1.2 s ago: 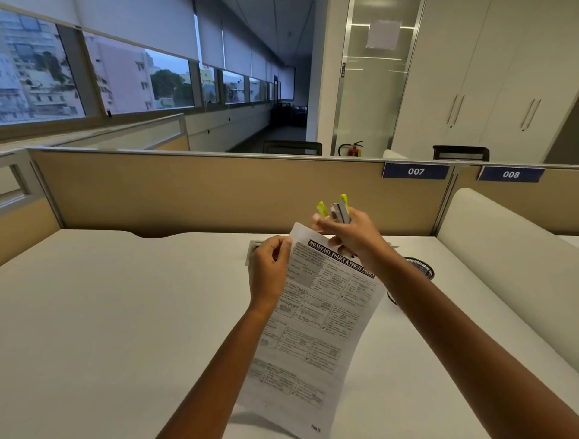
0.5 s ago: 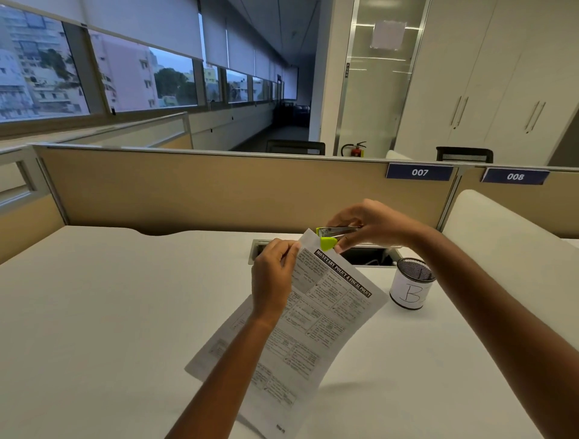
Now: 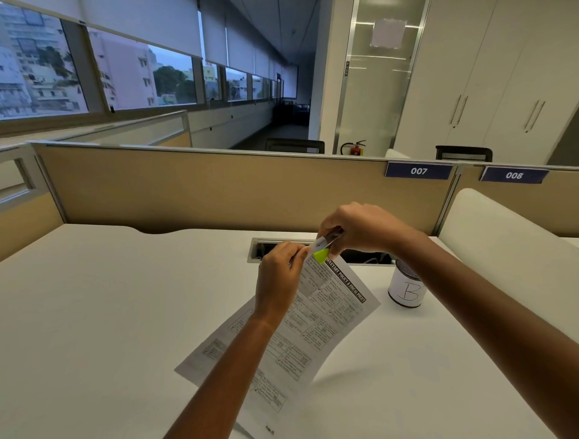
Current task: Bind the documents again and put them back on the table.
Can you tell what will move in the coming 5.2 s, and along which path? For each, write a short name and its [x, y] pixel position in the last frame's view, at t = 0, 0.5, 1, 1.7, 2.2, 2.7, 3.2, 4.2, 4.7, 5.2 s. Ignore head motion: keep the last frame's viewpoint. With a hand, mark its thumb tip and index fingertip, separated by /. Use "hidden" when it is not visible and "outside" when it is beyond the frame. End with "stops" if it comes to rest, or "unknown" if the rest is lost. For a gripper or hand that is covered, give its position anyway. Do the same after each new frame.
printed paper documents: [294, 335] [298, 338] [306, 328] [299, 326] [308, 316] [312, 292] [275, 272] [210, 272] [213, 271] [209, 268]
green and silver stapler: [329, 244] [317, 249] [336, 227] [379, 342] [377, 349] stops
left hand: [307, 246]/[306, 251] [323, 254]/[314, 253] [297, 252]/[291, 238] [263, 250]/[268, 256] [257, 244]/[268, 252] [256, 266]/[241, 254] [224, 293]/[228, 294] [168, 286]/[170, 279] [180, 286]/[176, 280] [219, 294]/[211, 282]
right hand: [322, 255]/[316, 239] [314, 243]/[308, 237] [324, 237]/[329, 219] [369, 336]/[388, 338] [365, 313]/[355, 313] [356, 325]/[351, 318] [308, 295]/[307, 292] [235, 280]/[242, 273] [237, 278]/[244, 272] [290, 291]/[289, 281]

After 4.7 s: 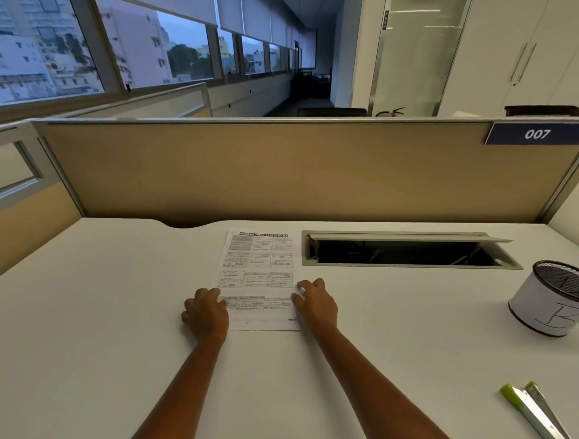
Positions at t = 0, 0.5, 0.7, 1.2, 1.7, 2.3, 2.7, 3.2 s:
green and silver stapler: [536, 413] [536, 413] [536, 413] [547, 424] [436, 359] [324, 292] [317, 292] [318, 299]
left hand: [221, 302]/[216, 293] [279, 318]/[264, 300] [310, 329]/[297, 340] unknown
right hand: [294, 290]/[301, 281] [374, 312]/[370, 297] [449, 354]/[445, 334] [526, 412]/[524, 386] [419, 347]/[414, 327] [314, 289]/[319, 275] [307, 289]/[314, 278] [352, 304]/[357, 286]

